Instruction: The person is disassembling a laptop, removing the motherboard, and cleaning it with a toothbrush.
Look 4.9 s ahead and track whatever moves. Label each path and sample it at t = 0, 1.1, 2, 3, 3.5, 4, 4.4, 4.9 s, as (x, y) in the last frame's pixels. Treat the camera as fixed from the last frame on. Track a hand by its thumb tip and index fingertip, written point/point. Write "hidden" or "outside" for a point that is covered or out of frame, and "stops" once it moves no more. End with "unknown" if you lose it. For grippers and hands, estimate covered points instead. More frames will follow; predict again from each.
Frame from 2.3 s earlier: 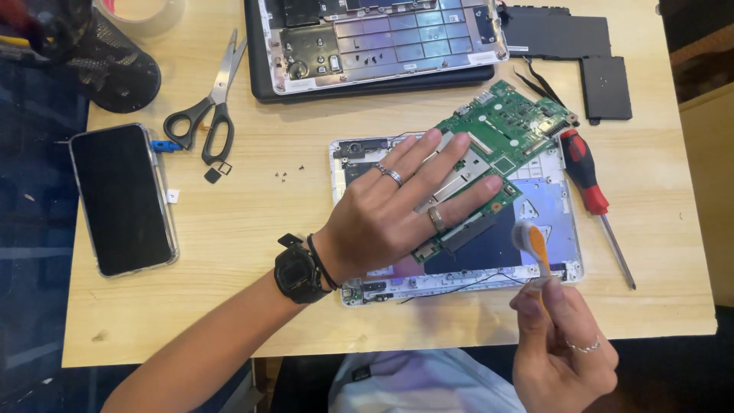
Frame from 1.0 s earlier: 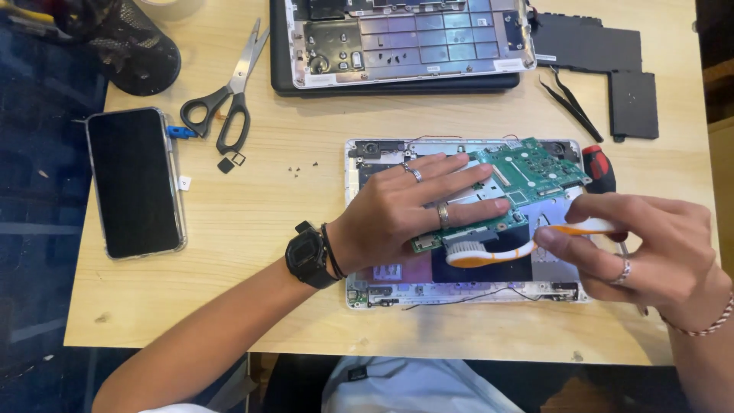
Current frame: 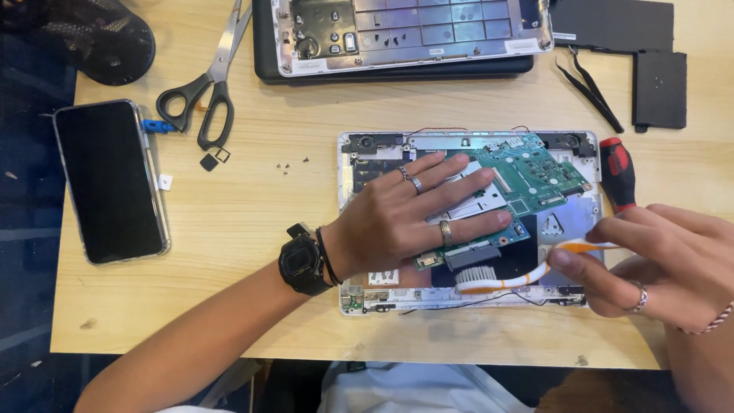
left hand: (433, 300)/(505, 217) (470, 226)/(505, 220) stops
right hand: (582, 263)/(555, 254) (584, 259)/(552, 252) (577, 261)/(555, 251) (580, 257)/(555, 252) (577, 259)/(555, 249) (601, 258)/(556, 255) (596, 253)/(555, 257) (608, 258)/(557, 262)

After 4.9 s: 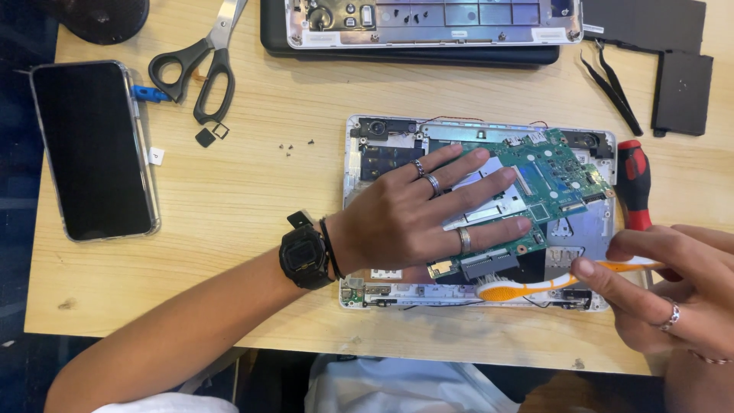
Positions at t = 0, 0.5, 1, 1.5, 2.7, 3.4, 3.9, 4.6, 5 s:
green laptop motherboard: (502, 198) (504, 197) (503, 197) (506, 196) (503, 193) (497, 184) stops
orange and white toothbrush: (569, 278) (572, 279) (575, 267) (532, 275) (546, 263) (596, 245) (535, 250) (551, 246) (589, 251)
left hand: (488, 218)/(528, 224) (486, 217)/(529, 223) (487, 216)/(528, 223) (442, 308)/(526, 220) (485, 240)/(525, 214) (482, 219)/(518, 205) (482, 242)/(518, 202) (485, 264)/(524, 194) (494, 246)/(525, 198)
right hand: (625, 265)/(573, 266) (631, 274)/(581, 264) (634, 265)/(586, 259) (542, 265)/(532, 270) (589, 262)/(550, 257) (656, 249)/(603, 238) (574, 262)/(539, 242) (633, 250)/(558, 233) (676, 249)/(599, 239)

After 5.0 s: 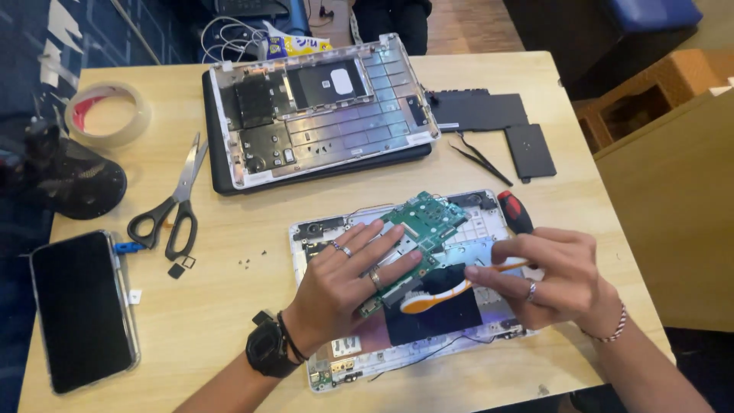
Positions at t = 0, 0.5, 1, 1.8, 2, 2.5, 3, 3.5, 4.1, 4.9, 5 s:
orange and white toothbrush: (466, 285) (464, 288) (464, 283) (436, 290) (469, 277) (452, 281) (449, 285) (455, 282) (457, 288) (447, 286) (457, 278)
left hand: (410, 299)/(416, 257) (405, 290)/(419, 256) (396, 278)/(424, 258) (409, 310)/(420, 258) (405, 285)/(419, 256) (403, 303)/(418, 256) (406, 317)/(419, 255) (405, 307)/(419, 255) (405, 309)/(417, 253) (385, 337)/(419, 255) (405, 289)/(415, 250)
right hand: (517, 268)/(468, 274) (494, 269)/(465, 277) (487, 269)/(465, 276) (461, 285)/(438, 282) (484, 270)/(473, 262) (472, 271)/(454, 268) (469, 274)/(451, 271) (474, 274)/(457, 268) (476, 277)/(457, 273) (468, 277)/(449, 273) (474, 269)/(458, 266)

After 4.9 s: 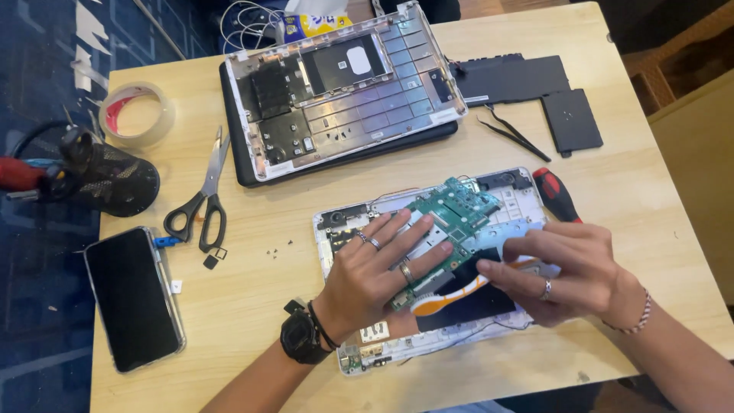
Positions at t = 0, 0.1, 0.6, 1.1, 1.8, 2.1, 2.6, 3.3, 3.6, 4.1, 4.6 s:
green laptop motherboard: (429, 239) (427, 236) (430, 241) (428, 241) (431, 240) (431, 238) (433, 237) (431, 238) (428, 235) (421, 232) (472, 206)
orange and white toothbrush: (479, 281) (490, 273) (493, 288) (510, 269) (523, 267) (505, 264) (550, 251) (494, 290) (508, 269) (535, 212) (588, 163)
left hand: (413, 336)/(448, 249) (434, 283)/(444, 243) (438, 316)/(447, 247) (440, 305)/(449, 251) (431, 278)/(450, 251) (432, 277)/(446, 246) (428, 274)/(446, 246) (430, 278)/(446, 246) (434, 276)/(443, 242) (428, 268)/(435, 238) (398, 240)/(415, 206)
right hand: (502, 271)/(481, 268) (509, 263)/(491, 261) (512, 267)/(492, 277) (530, 261)/(509, 259) (545, 258)/(530, 259) (517, 253)/(504, 255) (577, 246)/(560, 239) (529, 270)/(499, 277) (525, 260)/(511, 261) (544, 222)/(533, 207) (516, 198)/(556, 220)

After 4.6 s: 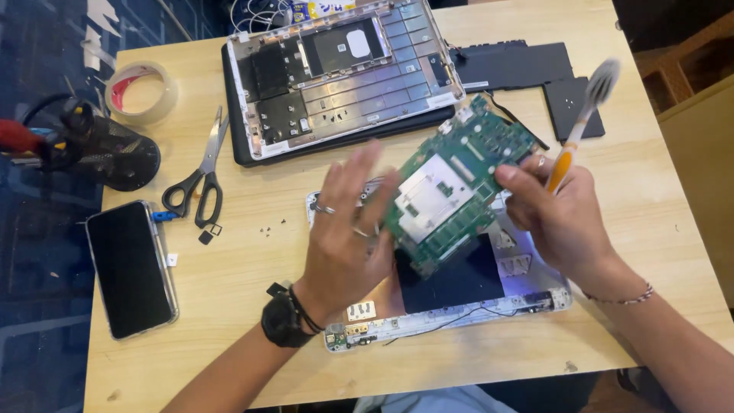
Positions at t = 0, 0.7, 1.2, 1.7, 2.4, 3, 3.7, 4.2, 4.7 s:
green laptop motherboard: (455, 184) (388, 176) (386, 178) (385, 178) (387, 179) (394, 181) (406, 188) (392, 173) (387, 172)
orange and white toothbrush: (572, 140) (526, 148) (483, 221) (502, 199) (492, 194) (468, 215) (472, 210) (488, 197) (497, 198)
left hand: (381, 217)/(390, 176) (389, 215)/(383, 182) (392, 216)/(379, 189) (393, 218)/(362, 218) (394, 224)/(384, 193) (400, 229)/(391, 199) (410, 233)/(401, 211) (380, 201)/(388, 200) (375, 202)/(382, 177)
right hand: (499, 176)/(539, 199) (536, 179)/(546, 171) (517, 212)/(483, 220) (541, 198)/(507, 201) (524, 191)/(497, 196) (518, 213)/(471, 214) (517, 210)/(478, 211) (507, 203)/(500, 204) (534, 195)/(506, 199)

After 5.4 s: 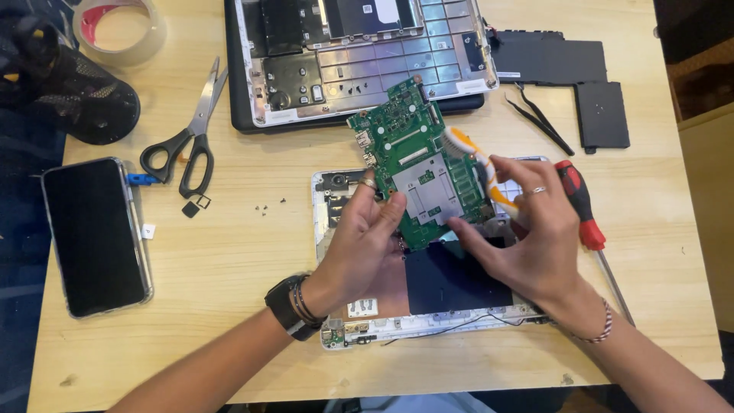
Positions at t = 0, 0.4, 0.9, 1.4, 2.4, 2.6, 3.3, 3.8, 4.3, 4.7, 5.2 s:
green laptop motherboard: (416, 164) (416, 167) (419, 167) (416, 176) (470, 186) (468, 186) (466, 189) (458, 188) (464, 192) stops
orange and white toothbrush: (490, 178) (466, 182) (469, 177) (508, 160) (501, 218) (492, 202) (474, 223) (485, 215) (483, 224) (503, 204) (480, 223)
left hand: (403, 196)/(403, 199) (404, 198)/(412, 183) (407, 200)/(393, 217) (402, 200)/(405, 191) (426, 224)/(441, 181) (424, 224)/(435, 180) (430, 230)/(435, 179) (422, 227)/(428, 179) (428, 229)/(435, 179) stops
right hand: (453, 219)/(496, 159) (458, 207)/(485, 162) (460, 202)/(489, 164) (492, 201)/(493, 179) (518, 214)/(508, 198) (510, 202)/(504, 195) (515, 221)/(478, 221) (509, 212)/(487, 213) (515, 217)/(482, 219) (514, 206)/(509, 196) (499, 220)/(484, 219)

